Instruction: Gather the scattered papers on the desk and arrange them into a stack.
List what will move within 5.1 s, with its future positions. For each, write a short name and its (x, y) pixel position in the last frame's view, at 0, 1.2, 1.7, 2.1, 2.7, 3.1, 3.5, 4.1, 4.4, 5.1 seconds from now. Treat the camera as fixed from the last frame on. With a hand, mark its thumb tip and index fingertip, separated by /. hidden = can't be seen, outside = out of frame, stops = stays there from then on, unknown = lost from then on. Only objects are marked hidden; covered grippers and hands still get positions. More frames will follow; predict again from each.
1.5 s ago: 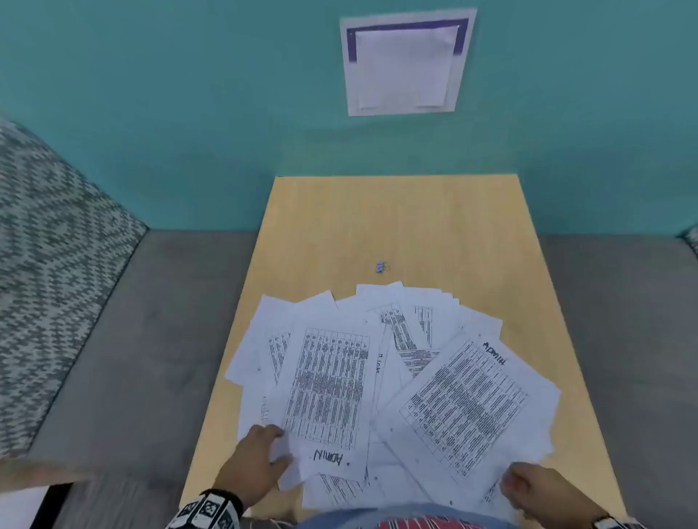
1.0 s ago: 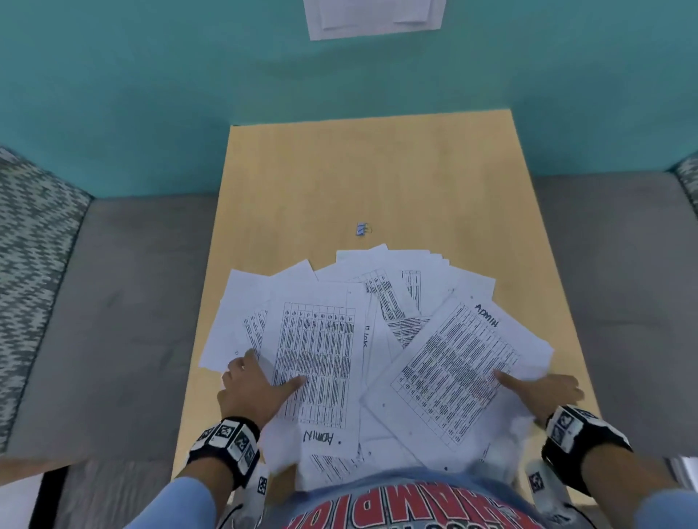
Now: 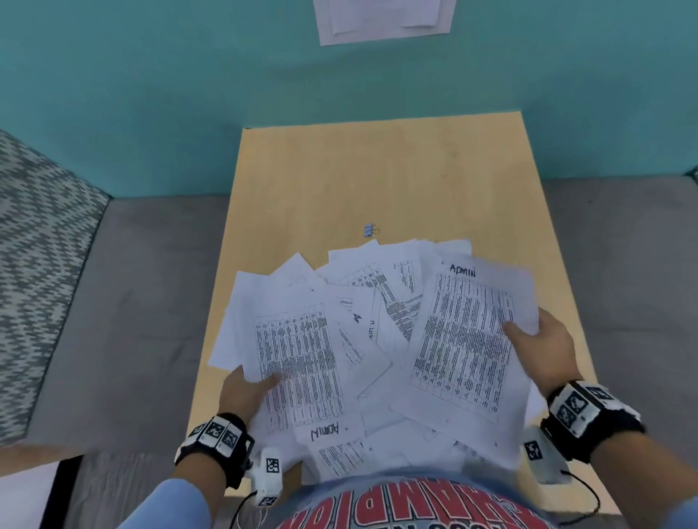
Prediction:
stack of printed papers: (447, 349) (458, 375) (442, 378) (451, 376) (459, 370) (496, 357) (533, 350) (435, 307) (412, 322) (427, 257)
left hand: (287, 374)/(252, 371) (331, 365)/(295, 334) (357, 381)/(342, 374) (339, 365)/(346, 314) (342, 375)/(345, 345) (309, 339)/(306, 318) (294, 319)/(282, 288) (347, 308)/(339, 265) (339, 315)/(348, 288) (341, 302)/(324, 263)
right hand: (509, 323)/(507, 312) (506, 374)/(514, 358) (494, 380)/(502, 371) (506, 378)/(514, 379) (517, 371)/(523, 359) (566, 358)/(567, 362) (620, 339)/(623, 327) (534, 287)/(516, 263) (461, 327)/(443, 315) (493, 315)/(497, 291)

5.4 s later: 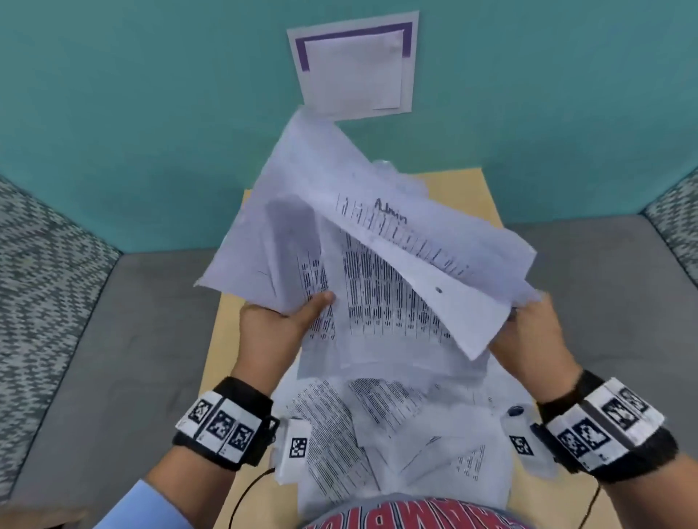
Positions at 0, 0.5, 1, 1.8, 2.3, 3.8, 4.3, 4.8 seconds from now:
stack of printed papers: (376, 267) (395, 243) (381, 310) (388, 324) (390, 326) (369, 317) (369, 275) (371, 284)
left hand: (328, 300)/(315, 294) (328, 299)/(317, 287) (350, 334)/(339, 342) (345, 338)/(342, 332) (351, 340)/(347, 326) (318, 320)/(319, 293) (319, 299)/(319, 279) (339, 314)/(335, 297)
right hand: (476, 278)/(463, 317) (448, 309)/(463, 314) (431, 330)/(460, 345) (428, 338)/(436, 329) (428, 337)/(456, 355) (419, 330)/(416, 300) (441, 297)/(442, 274) (427, 305)/(427, 306)

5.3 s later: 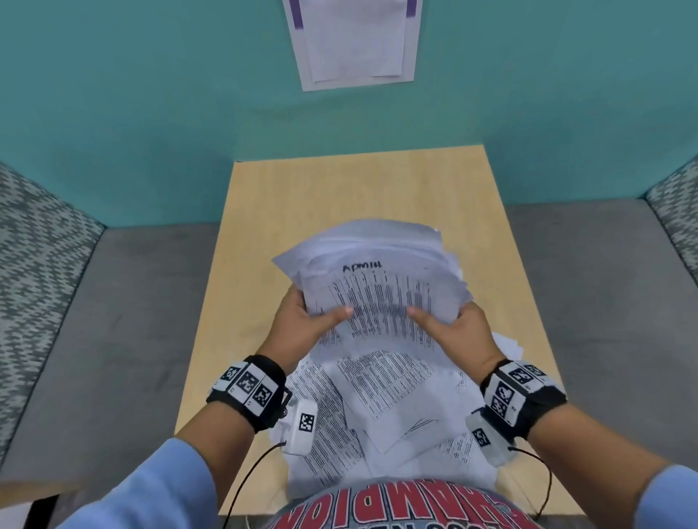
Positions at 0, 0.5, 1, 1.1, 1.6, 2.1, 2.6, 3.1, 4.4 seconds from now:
stack of printed papers: (376, 289) (385, 296) (389, 317) (392, 327) (390, 278) (378, 313) (377, 324) (379, 305) (374, 302)
left hand: (348, 311)/(336, 283) (355, 309)/(331, 278) (343, 302)/(348, 308) (336, 304)/(342, 314) (307, 283)/(309, 266) (319, 326)/(318, 324) (314, 338)/(314, 320) (339, 298)/(357, 289) (349, 319)/(342, 318)
right hand: (411, 308)/(420, 299) (416, 307)/(426, 310) (426, 320)/(433, 314) (460, 319)/(470, 302) (492, 294)/(490, 270) (450, 335)/(441, 320) (452, 334)/(446, 313) (409, 321)/(399, 281) (410, 314)/(420, 339)

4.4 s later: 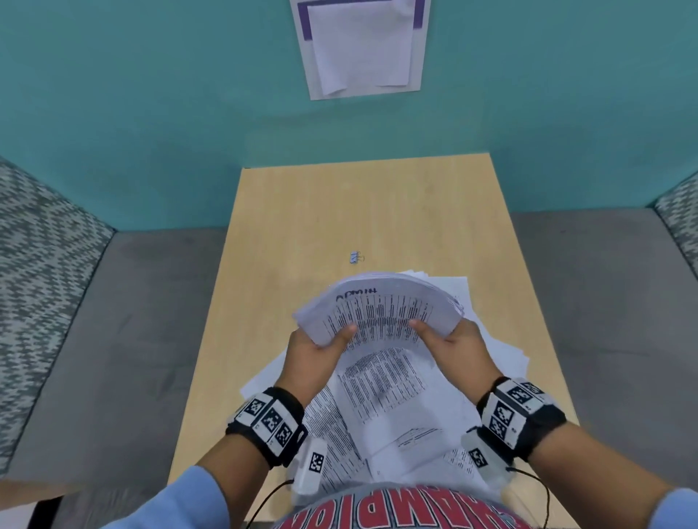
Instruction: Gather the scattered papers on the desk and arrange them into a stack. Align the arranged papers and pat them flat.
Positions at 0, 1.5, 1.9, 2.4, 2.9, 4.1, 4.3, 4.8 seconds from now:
stack of printed papers: (378, 309) (230, 360) (232, 365) (253, 370) (252, 369) (386, 359) (386, 319) (388, 329)
bunch of loose printed sheets: (387, 404) (394, 383) (385, 375) (415, 380) (417, 373) (394, 425) (386, 441) (386, 441)
left hand: (354, 326)/(347, 324) (211, 368)/(210, 364) (209, 373)/(208, 370) (232, 378)/(231, 372) (231, 377)/(229, 372) (352, 374)/(350, 344) (338, 349)/(333, 320) (344, 341)/(335, 324)
right hand: (414, 321)/(425, 346) (413, 387)/(450, 371) (404, 365)/(418, 354) (446, 366)/(463, 379) (432, 362)/(467, 347) (424, 369)/(417, 348) (425, 357)/(423, 333) (425, 344)/(457, 378)

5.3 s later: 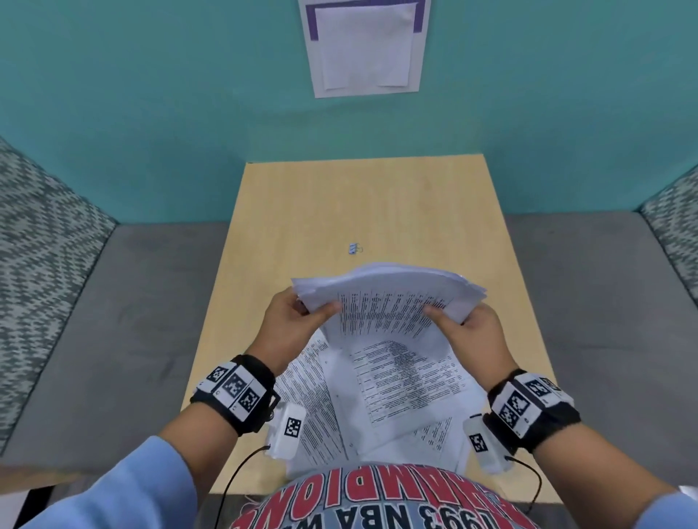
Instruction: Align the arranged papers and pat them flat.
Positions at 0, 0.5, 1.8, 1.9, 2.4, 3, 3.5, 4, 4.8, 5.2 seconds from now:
stack of printed papers: (387, 303) (383, 317) (384, 317) (384, 320) (382, 319) (378, 315) (389, 338) (390, 328) (305, 292) (249, 290)
bunch of loose printed sheets: (387, 398) (387, 398) (387, 398) (387, 398) (387, 398) (387, 398) (387, 398) (387, 398) (378, 388) (360, 380)
left hand: (336, 306)/(333, 293) (335, 312)/(345, 271) (312, 330)/(309, 321) (320, 340)/(313, 322) (315, 330)/(312, 323) (367, 312)/(382, 293) (335, 346)/(347, 324) (364, 349)/(360, 334) (282, 308)/(271, 324) (226, 315)/(224, 312)
right hand: (427, 307)/(431, 307) (436, 332)/(420, 318) (444, 327)/(450, 324) (441, 338)/(447, 324) (441, 334)/(444, 327) (396, 324)/(381, 318) (421, 330)/(419, 318) (403, 332)/(414, 335) (380, 339)/(377, 313) (379, 372)/(368, 331)

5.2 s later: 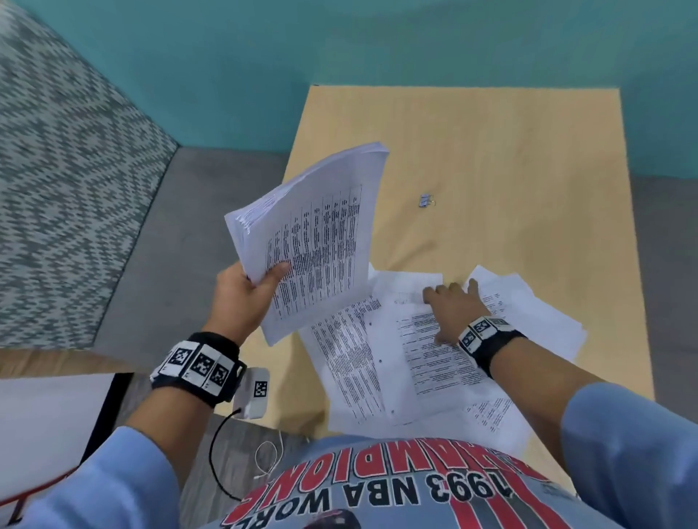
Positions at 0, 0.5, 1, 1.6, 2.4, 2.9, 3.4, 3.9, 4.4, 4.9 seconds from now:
stack of printed papers: (311, 242) (324, 245) (322, 262) (295, 277) (258, 280) (254, 270) (256, 275) (259, 273) (262, 264) (326, 282)
bunch of loose printed sheets: (420, 354) (466, 374) (445, 372) (458, 376) (374, 371) (372, 360) (372, 361) (408, 355) (413, 337) (496, 306)
left hand: (284, 266)/(283, 263) (300, 264)/(295, 260) (291, 280)/(274, 293) (261, 297)/(258, 301) (226, 295)/(215, 307) (225, 286)/(216, 292) (226, 288)/(219, 293) (228, 287)/(219, 292) (233, 276)/(224, 281) (319, 279)/(318, 263)
right hand: (438, 344)/(431, 298) (517, 347)/(507, 354) (476, 337)/(436, 328) (491, 353)/(501, 350) (384, 358)/(407, 333) (386, 350)/(409, 327) (396, 349)/(398, 332) (430, 328)/(447, 334) (445, 320)/(461, 308) (558, 277)/(546, 252)

